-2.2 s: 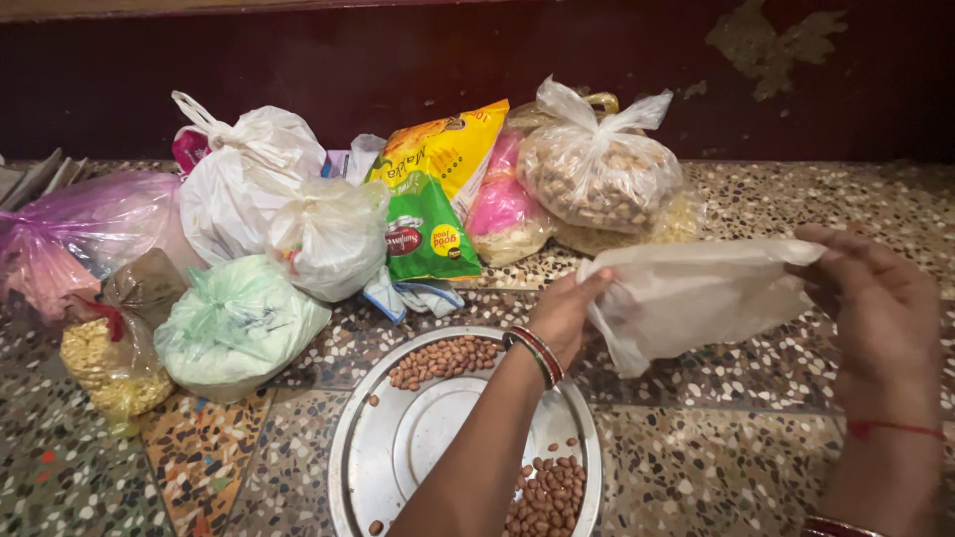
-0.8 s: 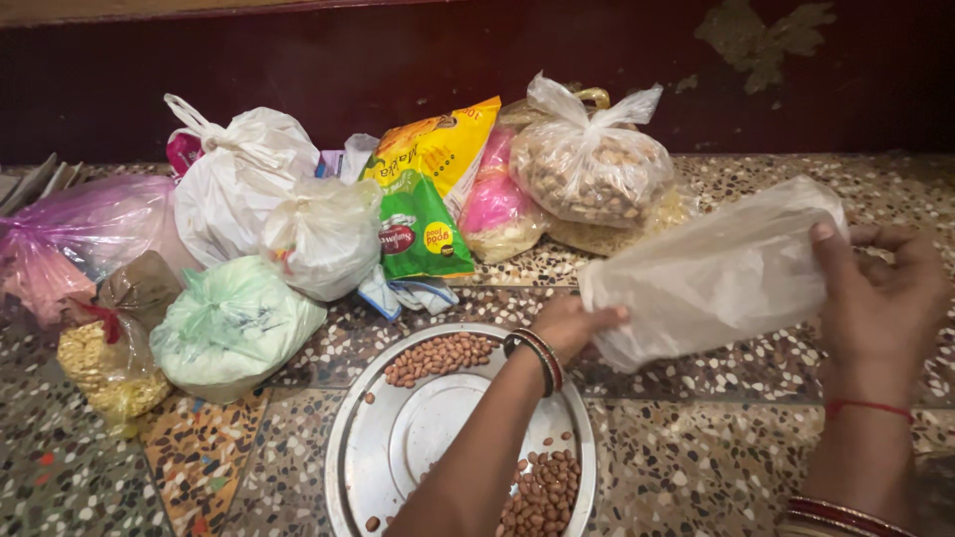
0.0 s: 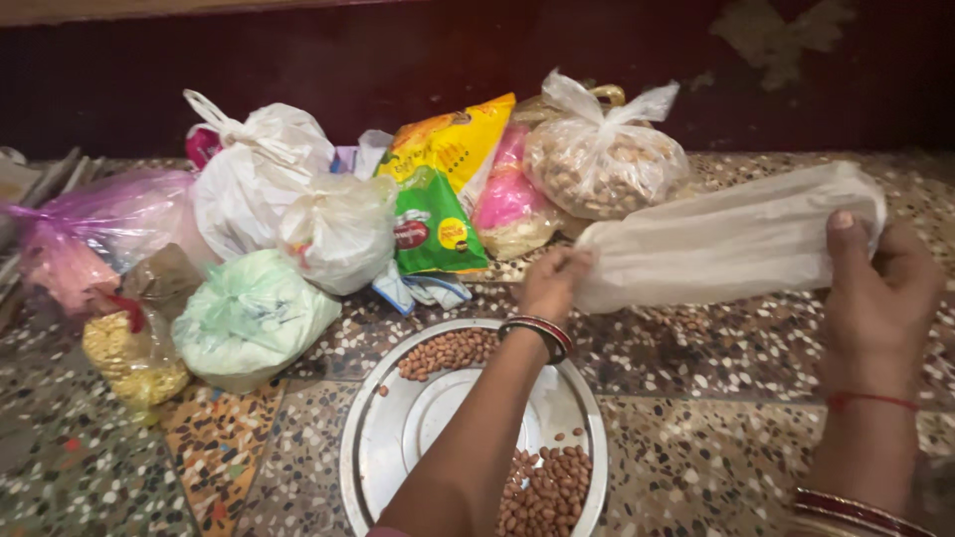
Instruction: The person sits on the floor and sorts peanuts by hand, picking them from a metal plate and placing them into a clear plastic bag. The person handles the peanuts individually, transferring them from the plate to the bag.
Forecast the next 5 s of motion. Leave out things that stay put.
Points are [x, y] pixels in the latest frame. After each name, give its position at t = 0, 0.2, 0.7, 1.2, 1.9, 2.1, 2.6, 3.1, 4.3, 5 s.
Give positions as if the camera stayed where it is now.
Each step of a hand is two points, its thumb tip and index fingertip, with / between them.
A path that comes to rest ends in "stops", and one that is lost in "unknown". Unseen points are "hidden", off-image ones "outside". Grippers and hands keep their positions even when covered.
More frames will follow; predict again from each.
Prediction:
empty translucent plastic bag: [727, 242] [726, 238] [695, 279] [681, 256] [696, 272] [698, 284] [718, 257] [672, 249] [214, 420] [223, 479]
left hand: [590, 256]/[592, 256] [590, 274]/[608, 264] [588, 243]/[585, 243] [581, 225]/[579, 235] [623, 244]/[620, 242] [609, 254]/[612, 254] [594, 245]/[598, 250] [552, 235]/[564, 243] [176, 476]/[216, 420] outside/[142, 504]
right hand: [835, 225]/[827, 240] [846, 211]/[829, 217] [808, 219]/[794, 233] [783, 226]/[777, 216] [786, 233]/[794, 218] [808, 234]/[821, 225] [848, 214]/[835, 203] [745, 233]/[764, 214] [280, 429]/[248, 380] [295, 429]/[257, 400]

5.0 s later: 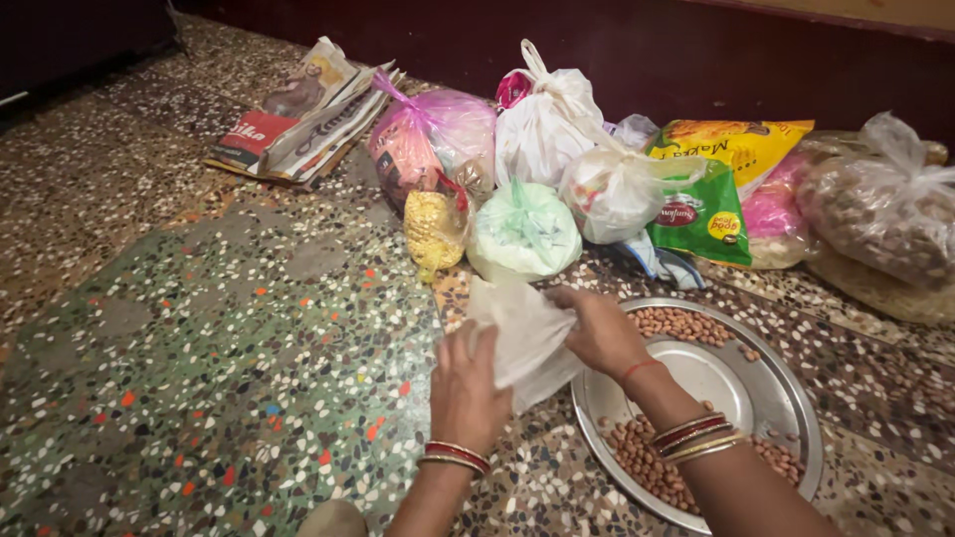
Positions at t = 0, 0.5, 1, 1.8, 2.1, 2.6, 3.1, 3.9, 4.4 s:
empty translucent plastic bag: [524, 337] [527, 345] [633, 312] [870, 303] [949, 314] outside outside outside outside
left hand: [502, 385]/[491, 325] [498, 355]/[489, 309] [601, 328]/[582, 282] [806, 322]/[812, 251] [852, 322]/[904, 253] [939, 349]/outside outside outside [943, 324]/[938, 326]
right hand: [574, 326]/[549, 292] [549, 346]/[533, 283] [679, 326]/[655, 265] [897, 322]/[916, 272] outside outside outside outside outside/[952, 310]

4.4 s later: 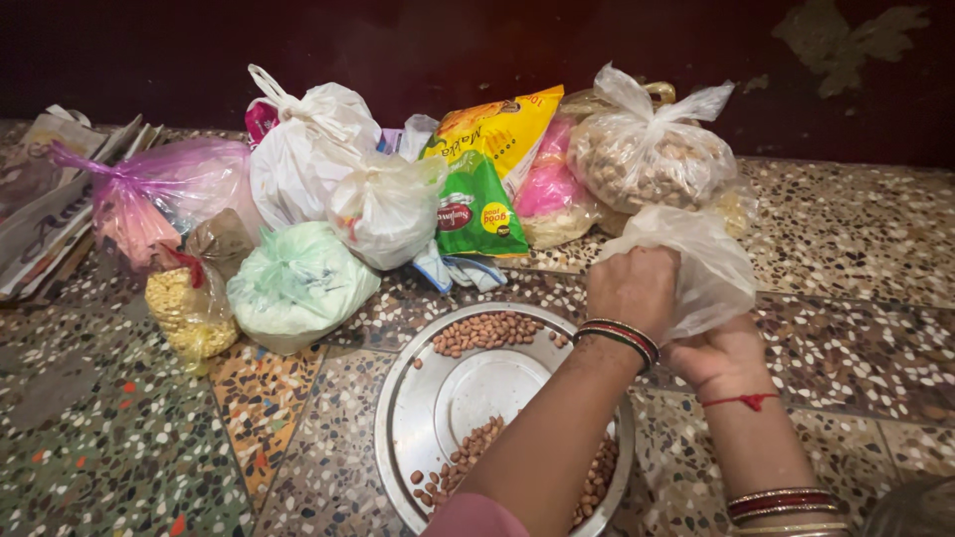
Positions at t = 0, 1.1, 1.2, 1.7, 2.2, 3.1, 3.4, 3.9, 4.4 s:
empty translucent plastic bag: [692, 268] [778, 259] [782, 260] [764, 254] [749, 253] [717, 233] [717, 229] [705, 231] [673, 246]
left hand: [662, 274]/[663, 276] [633, 261]/[625, 259] [633, 273]/[635, 279] [637, 282]/[634, 277] [613, 298]/[621, 261] [653, 248]/[635, 248] [668, 226]/[667, 249] [647, 275]/[651, 273] [597, 222]/[594, 244]
right hand: [701, 260]/[679, 253] [793, 284]/[775, 260] [799, 281]/[784, 259] [795, 286]/[774, 259] [794, 284]/[763, 256] [756, 254]/[755, 240] [750, 241]/[746, 233] [770, 226]/[772, 224] [807, 232]/[821, 214]

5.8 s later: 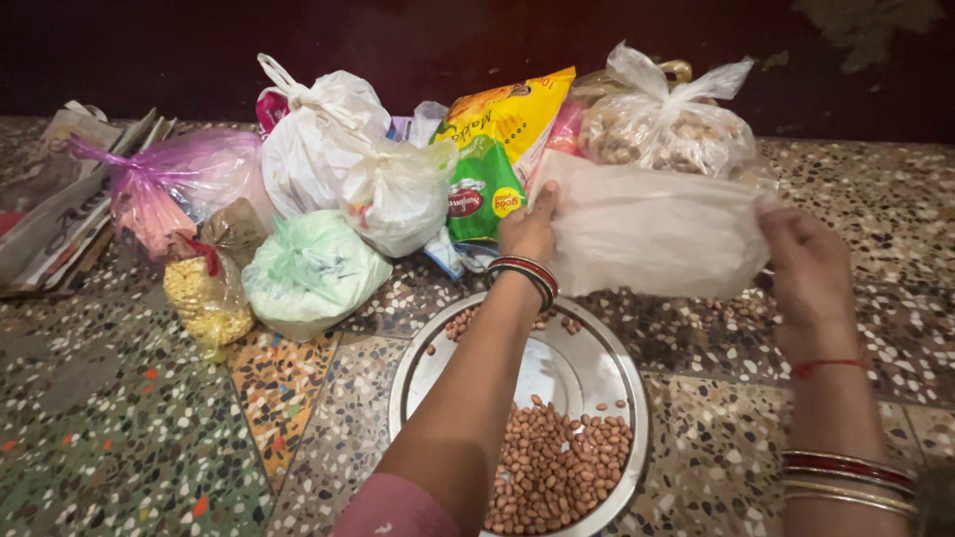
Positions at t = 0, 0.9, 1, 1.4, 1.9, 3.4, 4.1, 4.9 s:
empty translucent plastic bag: [652, 228] [678, 203] [652, 222] [696, 188] [586, 231] [29, 403] [237, 479] [240, 492]
left hand: [553, 183]/[550, 219] [626, 218]/[617, 218] [631, 221]/[628, 220] [584, 228]/[588, 235] [487, 211]/[512, 218] [194, 391]/[219, 369] [248, 476]/[253, 428] [269, 347]/[265, 334]
right hand: [762, 213]/[754, 221] [759, 201]/[751, 187] [706, 223]/[691, 228] [793, 207]/[789, 177] [671, 236]/[659, 231] [278, 345]/[260, 299] [365, 397]/[318, 384] [331, 438]/[294, 402]

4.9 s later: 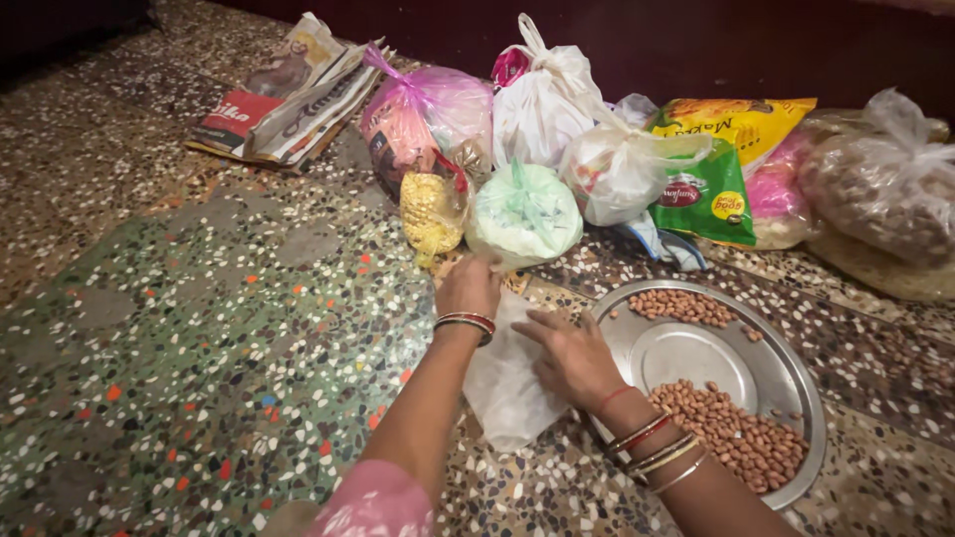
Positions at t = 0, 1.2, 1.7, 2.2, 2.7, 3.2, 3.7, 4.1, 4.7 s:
empty translucent plastic bag: [510, 380] [500, 336] [485, 345] stops
round metal plate of peanuts: [701, 392] [701, 392] [693, 396] [659, 380] [668, 389] stops
left hand: [499, 272]/[495, 261] [592, 308]/[589, 282] [580, 331]/[586, 295] [596, 308]/[572, 272] [757, 379]/[735, 330] [773, 376]/[802, 363] [619, 321]/[626, 306] [631, 326]/[653, 308] [647, 411]/[645, 378]
right hand: [540, 367]/[517, 326] [615, 357]/[618, 308] [686, 366]/[690, 324] [695, 340]/[682, 316] [780, 335]/[713, 321] [733, 338]/[731, 356] [717, 332]/[699, 322] [696, 350]/[679, 325] [671, 404]/[659, 375]

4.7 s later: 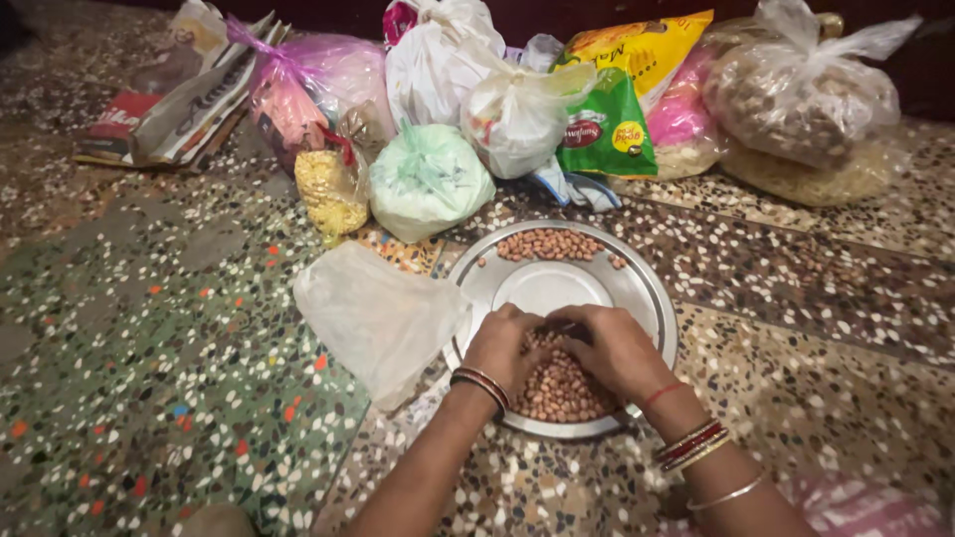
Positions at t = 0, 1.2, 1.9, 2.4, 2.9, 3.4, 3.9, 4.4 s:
left hand: [547, 354]/[544, 323] [534, 327]/[551, 339] [528, 327]/[548, 350] [510, 325]/[544, 328] [522, 329]/[527, 320] [535, 337]/[537, 323] [546, 306]/[552, 322] [521, 298]/[527, 329]
right hand: [562, 343]/[551, 318] [546, 360]/[550, 338] [556, 315]/[568, 322] [558, 320]/[540, 324] [585, 314]/[572, 302] [550, 340]/[552, 326] [557, 317]/[561, 310] [578, 299]/[581, 304]

